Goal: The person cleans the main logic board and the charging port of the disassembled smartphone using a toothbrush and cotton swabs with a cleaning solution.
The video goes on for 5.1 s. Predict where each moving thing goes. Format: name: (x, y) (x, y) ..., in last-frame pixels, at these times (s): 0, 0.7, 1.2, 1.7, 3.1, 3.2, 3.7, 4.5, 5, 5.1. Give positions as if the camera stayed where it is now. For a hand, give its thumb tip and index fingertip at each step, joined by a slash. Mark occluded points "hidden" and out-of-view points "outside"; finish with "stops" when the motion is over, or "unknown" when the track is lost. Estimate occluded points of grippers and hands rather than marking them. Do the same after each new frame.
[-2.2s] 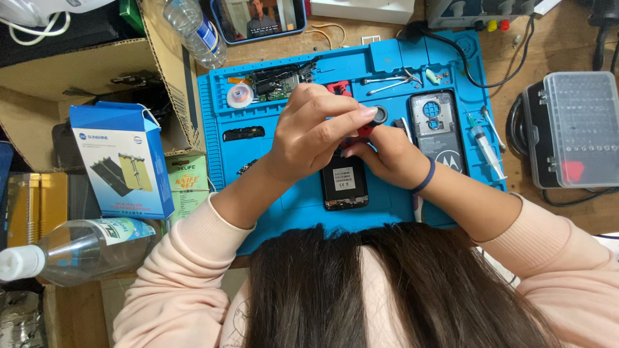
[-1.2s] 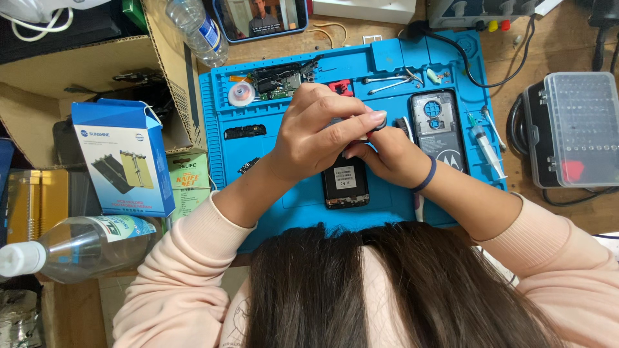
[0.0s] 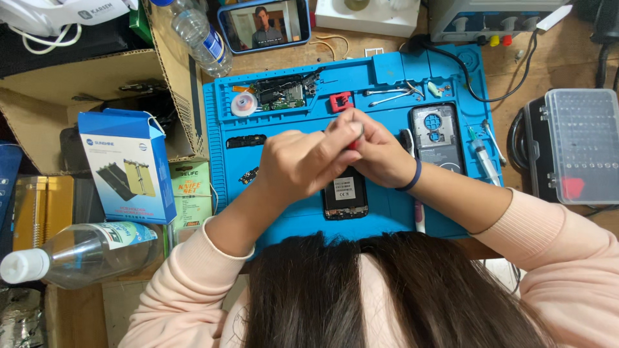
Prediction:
red and black precision screwdriver: (354, 143) (336, 130) (334, 131) (334, 135) (338, 136) (336, 131) (332, 128) (344, 130) (372, 117) (361, 126)
left hand: (354, 158)/(358, 122) (329, 143)/(336, 112) (326, 139)/(335, 112) (326, 144)/(335, 113) (333, 151)/(338, 111) (333, 152)/(337, 110) (329, 147)/(334, 107) (343, 160)/(346, 110) (335, 173)/(326, 101) (331, 167)/(322, 106)
right hand: (356, 138)/(342, 132) (336, 148)/(324, 140) (337, 142)/(323, 147) (340, 138)/(326, 150) (330, 169)/(327, 136) (331, 158)/(332, 132) (339, 142)/(330, 122) (348, 142)/(339, 132) (350, 140)/(344, 130) (343, 148)/(339, 136)

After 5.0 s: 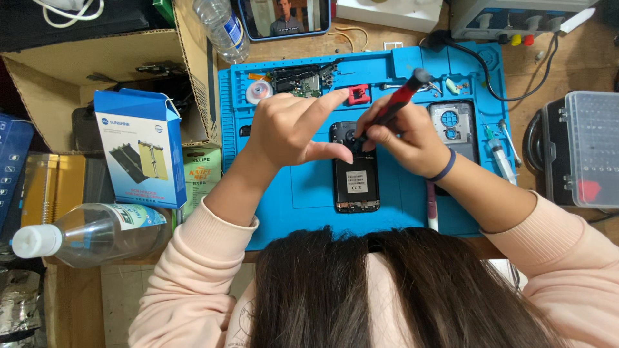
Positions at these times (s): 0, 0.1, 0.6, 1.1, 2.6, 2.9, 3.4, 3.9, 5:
red and black precision screwdriver: (393, 106) (380, 116) (385, 116) (386, 119) (391, 106) (387, 114) stops
left hand: (354, 161)/(349, 87) (350, 154)/(344, 92) (331, 147)/(314, 141) (335, 160)/(311, 145) (334, 157)/(311, 147) (330, 155)/(312, 147) (365, 124)/(368, 95) (372, 132)/(366, 90) (370, 131)/(367, 88)

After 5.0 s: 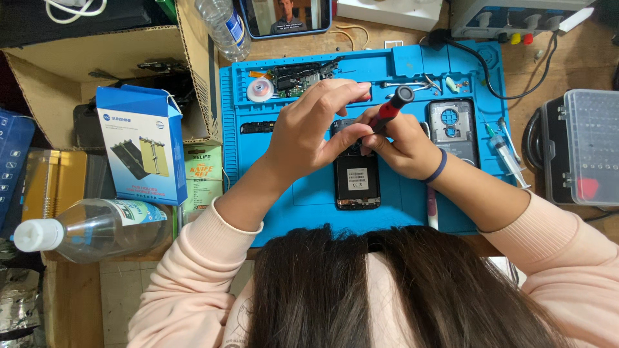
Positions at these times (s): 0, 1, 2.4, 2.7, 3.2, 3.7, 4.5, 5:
red and black precision screwdriver: (387, 112) (367, 131) (365, 132) (359, 138) (363, 132) (366, 130) (412, 77) (409, 78)
left hand: (371, 127)/(369, 84) (368, 128)/(374, 115) (370, 137)/(377, 125) (366, 131)/(373, 116) (371, 136)/(376, 116) (372, 135)/(378, 113) (339, 150)/(339, 150) (353, 164)/(346, 160)
right hand: (366, 136)/(358, 126) (363, 136)/(353, 114) (359, 147)/(349, 133) (353, 139)/(346, 135) (362, 130)/(347, 111) (362, 143)/(352, 129) (388, 100)/(384, 94) (385, 100)/(381, 95)

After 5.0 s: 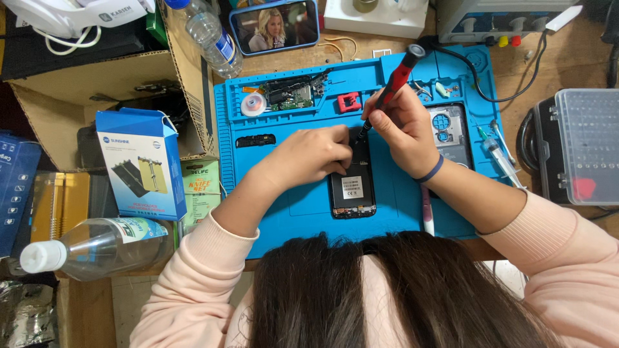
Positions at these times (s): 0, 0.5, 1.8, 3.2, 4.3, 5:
red and black precision screwdriver: (393, 87) (404, 80) (379, 115) (358, 136) (335, 141) (329, 148)
left hand: (346, 172)/(339, 168) (343, 168)/(343, 164) (341, 104)/(345, 85) (366, 145)/(376, 120) (339, 142)/(344, 125) (333, 137)/(341, 120)
right hand: (371, 110)/(367, 105) (382, 97)/(377, 93) (362, 134)/(353, 126) (347, 154)/(343, 146) (327, 145)/(325, 153) (330, 143)/(319, 157)

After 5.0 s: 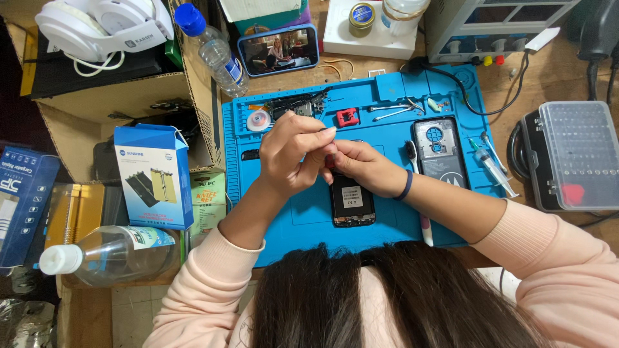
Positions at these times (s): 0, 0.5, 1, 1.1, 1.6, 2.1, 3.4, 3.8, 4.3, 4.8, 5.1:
left hand: (333, 145)/(339, 130) (328, 155)/(333, 142) (334, 163)/(334, 149) (331, 163)/(333, 149) (332, 159)/(332, 147) (325, 153)/(325, 141) (331, 159)/(333, 145) (330, 158)/(332, 143) stops
right hand: (331, 153)/(320, 167) (326, 170)/(324, 153) (325, 179)/(326, 166) (325, 173)/(326, 167) (326, 178)/(327, 164) (327, 183)/(322, 159) (328, 174)/(333, 157) (322, 178)/(323, 159) (330, 161)/(321, 151) (330, 160)/(316, 153) (322, 176)/(314, 149)

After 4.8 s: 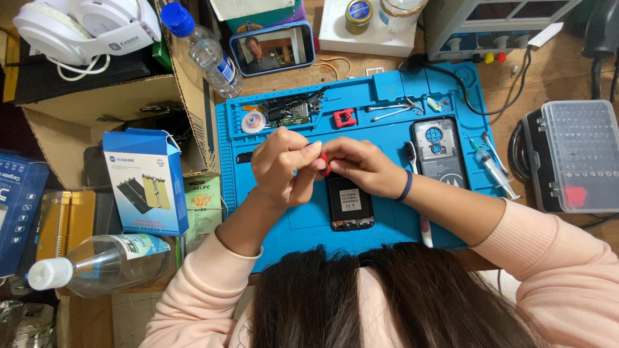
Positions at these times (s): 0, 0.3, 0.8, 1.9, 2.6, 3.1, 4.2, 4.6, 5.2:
red and black precision screwdriver: (324, 161) (323, 161) (322, 159) (348, 126) (367, 113) (395, 97) (391, 104) (405, 101) (412, 96)
left hand: (326, 162)/(326, 147) (324, 161)/(324, 148) (321, 155)/(322, 141) (310, 167)/(306, 166) (315, 166)/(311, 159) (336, 142)/(337, 107) (333, 123)/(336, 116) (336, 115)/(331, 114) (335, 111)/(338, 102)
right hand: (327, 163)/(313, 155) (320, 179)/(311, 151) (325, 167)/(316, 151) (332, 160)/(329, 143) (343, 144)/(341, 129) (365, 113)/(373, 98) (360, 122)/(366, 105) (371, 114)/(377, 96) (376, 109)/(384, 92)

